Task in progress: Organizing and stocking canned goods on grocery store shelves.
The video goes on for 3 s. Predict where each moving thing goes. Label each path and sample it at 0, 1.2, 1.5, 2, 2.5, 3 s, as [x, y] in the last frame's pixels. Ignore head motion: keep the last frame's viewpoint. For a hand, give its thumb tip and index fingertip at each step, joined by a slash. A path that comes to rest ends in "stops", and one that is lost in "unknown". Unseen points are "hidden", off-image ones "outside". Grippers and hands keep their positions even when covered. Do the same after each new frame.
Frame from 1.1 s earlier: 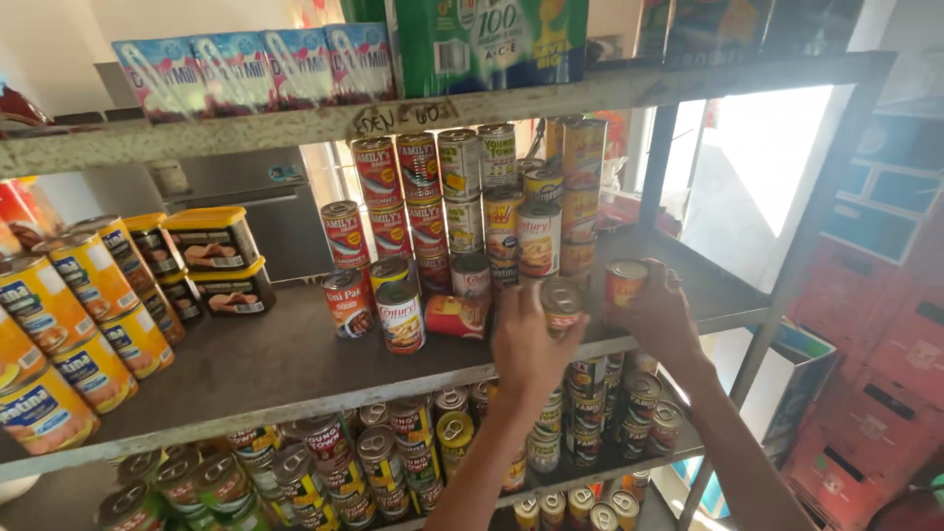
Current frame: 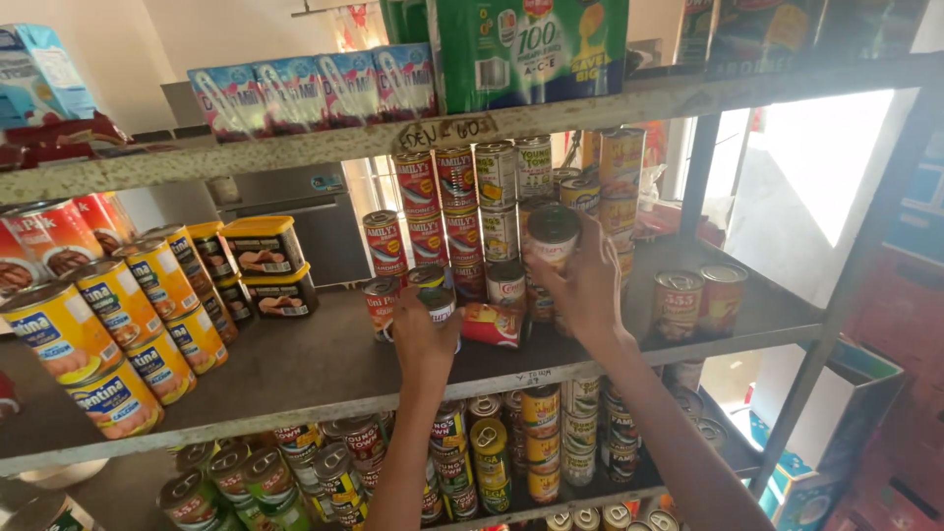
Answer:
white Century tuna can: [438, 305] [437, 345] [436, 346] [434, 348] [431, 351] [341, 354]
white Century tuna can: [550, 243] [432, 284] [431, 284] [431, 289] [422, 294] [368, 308]
white Century tuna can: [506, 285] [496, 283] [493, 272] [421, 216] [418, 217] [387, 217]
left hand: [461, 311]/[414, 287] [448, 314]/[433, 294] [448, 317]/[433, 297] [448, 317]/[431, 297] [450, 314]/[429, 295] [398, 335]/[362, 304]
right hand: [532, 251]/[582, 208] [489, 300]/[497, 268] [479, 286]/[494, 241] [394, 198]/[415, 165] [392, 247]/[439, 178] [357, 292]/[363, 252]

